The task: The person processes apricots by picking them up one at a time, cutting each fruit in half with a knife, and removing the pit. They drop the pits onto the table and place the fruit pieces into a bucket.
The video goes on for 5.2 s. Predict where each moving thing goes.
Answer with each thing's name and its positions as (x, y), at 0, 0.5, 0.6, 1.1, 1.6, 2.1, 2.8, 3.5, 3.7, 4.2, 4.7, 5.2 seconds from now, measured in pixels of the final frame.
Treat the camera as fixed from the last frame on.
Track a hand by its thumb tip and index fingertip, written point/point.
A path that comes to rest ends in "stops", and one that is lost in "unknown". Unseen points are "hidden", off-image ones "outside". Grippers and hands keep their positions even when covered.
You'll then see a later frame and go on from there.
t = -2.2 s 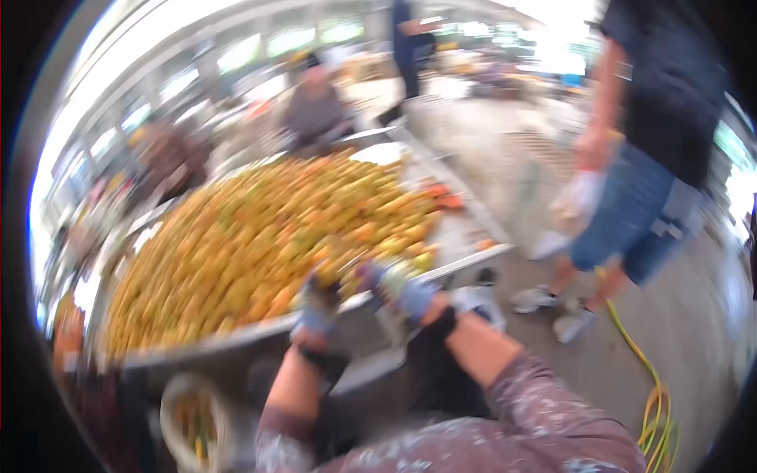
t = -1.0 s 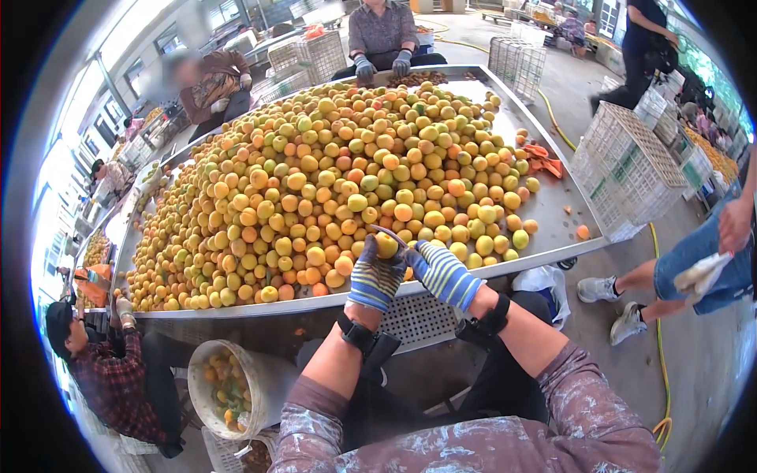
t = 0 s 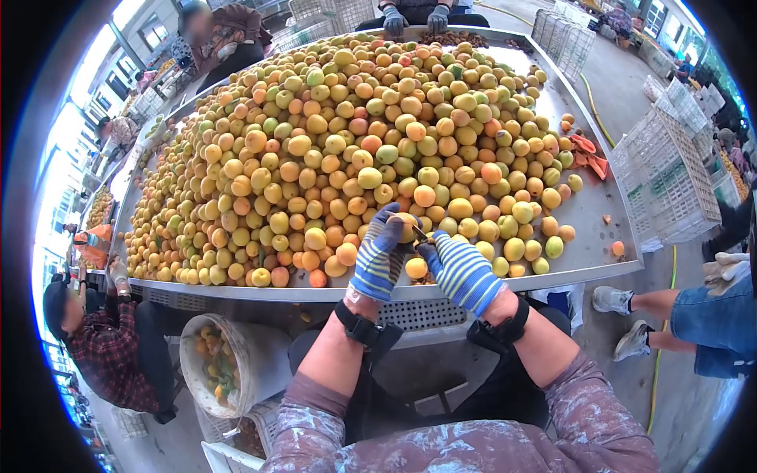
curved knife with red handle: (421, 235) (424, 239) (430, 235) (436, 235) (436, 243) (427, 235) (429, 242) (458, 206) (426, 239) (507, 185) stops
yellow apricot: (403, 227) (405, 234) (411, 227) (415, 227) (424, 237) (419, 229) (409, 229) (411, 239) (403, 238) (437, 257) (451, 262) (448, 254)
left hand: (391, 217)/(403, 210) (410, 232)/(402, 205) (394, 225)/(411, 210) (414, 228)/(425, 217) (417, 226)/(435, 220) (411, 223)/(431, 222) (407, 231)/(415, 221) (405, 227)/(413, 219) (387, 222)/(404, 220) (409, 222)/(446, 246) (433, 225)/(459, 249) (431, 221)/(454, 243)
right hand: (424, 253)/(429, 247) (427, 255)/(433, 244) (430, 251)/(434, 236) (437, 252)/(442, 244) (438, 259)/(444, 241) (437, 254)/(440, 236) (432, 254)/(433, 259) (450, 223)/(453, 222) (422, 255)/(437, 247) (486, 184)/(483, 207) (491, 183)/(481, 203) (496, 174)/(491, 205)

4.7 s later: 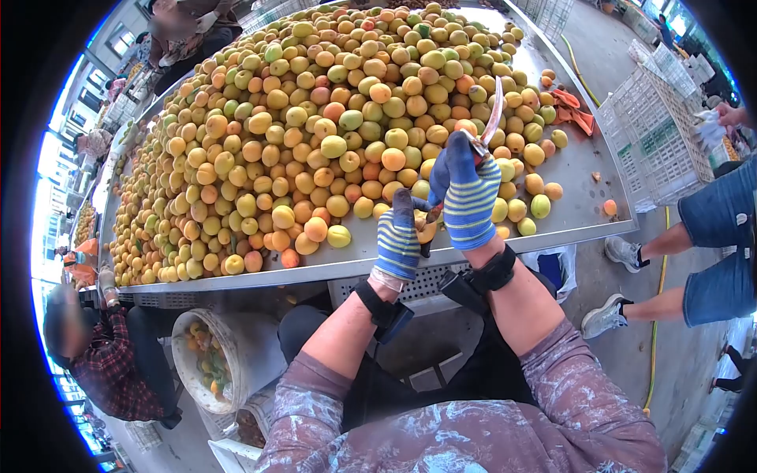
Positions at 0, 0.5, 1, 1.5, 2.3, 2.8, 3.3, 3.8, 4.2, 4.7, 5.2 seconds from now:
curved knife with red handle: (483, 137) (481, 137) (450, 124) (388, 198) (381, 208) (402, 183) (436, 170) (408, 190) (418, 180) (422, 179) (424, 180)
yellow apricot: (422, 227) (418, 218) (401, 207) (396, 210) hidden hidden (385, 205) (380, 219) (429, 294) hidden hidden
left hand: (397, 188)/(431, 212) (394, 184)/(425, 206) (364, 175)/(405, 191) (373, 185)/(404, 203) (378, 192)/(397, 204) (386, 199)/(386, 183) (372, 196)/(386, 183) (371, 212)/(387, 206) (434, 306)/(436, 287) (410, 315)/(408, 312) (434, 293)/(431, 286)
right hand: (456, 133)/(447, 157) (465, 126)/(462, 160) (432, 132)/(435, 155) (396, 218)/(401, 202) (390, 226)/(396, 208) (393, 206)/(399, 207) (415, 190)/(416, 195) (399, 221)/(408, 208) (420, 202)/(431, 187) (425, 200)/(434, 182) (432, 199)/(437, 182)

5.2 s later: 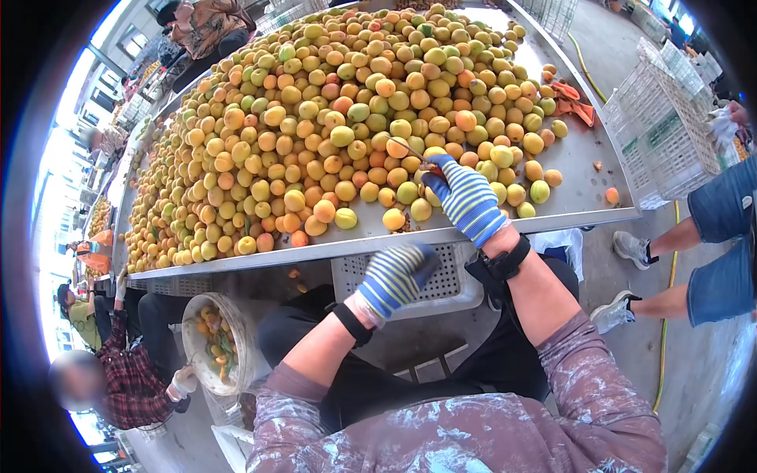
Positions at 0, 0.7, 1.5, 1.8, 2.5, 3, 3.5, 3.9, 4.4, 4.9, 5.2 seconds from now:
curved knife with red handle: (421, 161) (412, 168) (406, 168) (402, 171) (396, 167) (398, 179) (397, 186) (397, 180) (395, 184) (399, 186) (398, 191)
yellow-orange apricot: (394, 219) (400, 219) (384, 187) (392, 193) (391, 190) (374, 177) (379, 182) (382, 176) (373, 176) (383, 181) (376, 184)
left hand: (432, 268)/(429, 262) (404, 214)/(397, 208) (368, 172)/(393, 172) (375, 173)/(399, 182) (377, 175)/(392, 179) (359, 166)/(380, 161) (370, 168)/(384, 166) (365, 166)/(395, 167) (363, 169)/(379, 164) (370, 170)/(386, 169) (376, 173)/(389, 172)
right hand: (428, 178)/(434, 163) (414, 184)/(424, 175) (413, 181)/(416, 183) (406, 186)/(414, 184) (402, 177)/(404, 197) (402, 191)/(401, 197) (402, 202)/(412, 200) (403, 197)/(413, 193) (398, 199)/(410, 199) stops

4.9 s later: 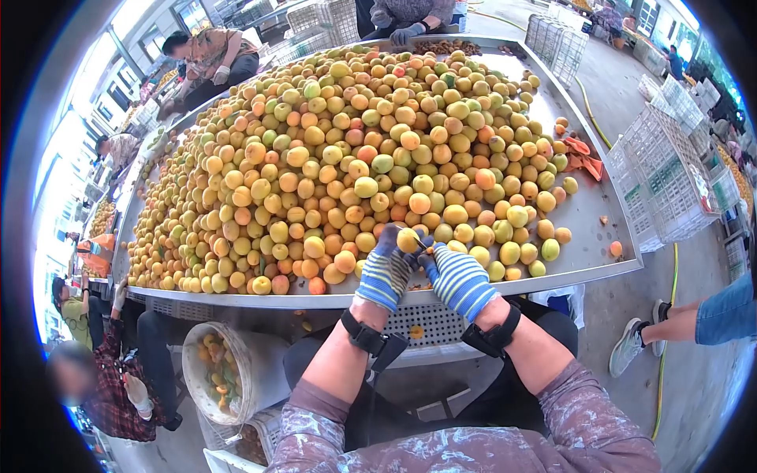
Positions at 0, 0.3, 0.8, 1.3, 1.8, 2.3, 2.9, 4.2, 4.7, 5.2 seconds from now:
curved knife with red handle: (423, 246) (421, 249) (416, 254) (423, 236) (415, 241) (493, 184) (489, 183) hidden hidden (457, 204)
yellow-orange apricot: (408, 240) (401, 242) (402, 242) (420, 245) (401, 248) (430, 270) (440, 267) hidden hidden hidden
left hand: (397, 229)/(410, 227) (402, 232)/(412, 230) (396, 240)/(405, 227) (416, 247)/(424, 234) (386, 237)/(404, 227) (404, 231)/(442, 259) (422, 229)/(446, 249) unknown
right hand: (425, 261)/(430, 251) (423, 263)/(430, 255) (418, 264)/(424, 274) (421, 254)/(428, 231) (414, 259)/(426, 250) (462, 190)/(463, 210) (459, 184)/(457, 203) unknown

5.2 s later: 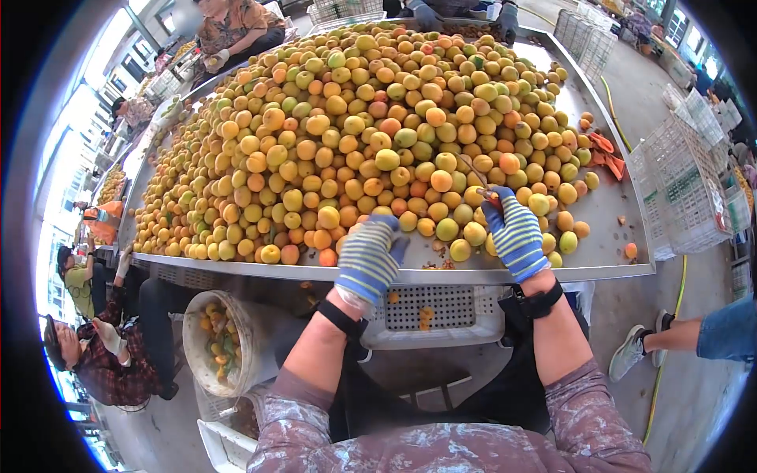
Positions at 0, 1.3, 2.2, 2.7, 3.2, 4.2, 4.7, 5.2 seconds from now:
curved knife with red handle: (481, 187) (442, 211) (450, 202) (442, 223) (440, 223) (439, 221) (450, 203) (440, 205)
orange-red apricot: hidden (430, 229) (424, 209) (426, 217) (423, 213) (424, 208) (387, 208) (410, 219)
left hand: (407, 243)/(398, 231) (412, 208)/(439, 216) (410, 201)/(425, 199) (418, 204)/(431, 202) (410, 202)/(431, 203) (413, 217)/(420, 202) (389, 208)/(391, 196) (396, 202)/(415, 200)
right hand: (486, 205)/(492, 194) (450, 229)/(455, 229) (459, 214)/(450, 238) (446, 239)/(455, 240) (443, 238)/(453, 240) (446, 236)/(451, 242) (442, 228)/(460, 221) (435, 222)/(452, 216)

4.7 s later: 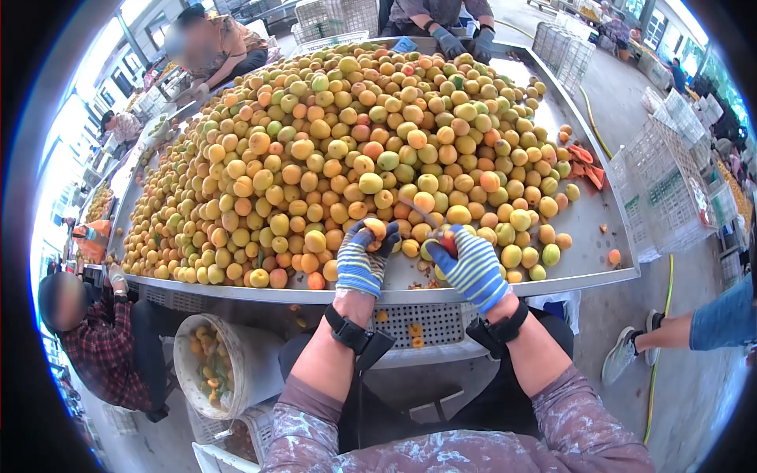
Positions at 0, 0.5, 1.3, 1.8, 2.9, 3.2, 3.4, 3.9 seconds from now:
curved knife with red handle: (433, 225) (423, 226) (487, 181) (487, 198) (436, 271) (434, 269) (433, 268) (443, 219)
orange-red apricot: (373, 232) (395, 241) (443, 263) (434, 262) hidden hidden hidden hidden
left hand: (375, 231)/(376, 219) (381, 225)/(399, 223) (432, 230)/(446, 253) (410, 226)/(440, 240) (451, 332)/(462, 320) (412, 266)/(424, 268) (377, 239)/(388, 239) (408, 247)/(421, 237)
right hand: (426, 249)/(443, 242) (419, 244)/(435, 236) (465, 191)/(459, 201) (482, 190)/(470, 206) (445, 273)/(449, 268) (437, 278)/(449, 266) (435, 278)/(448, 268) (440, 240)/(438, 259)

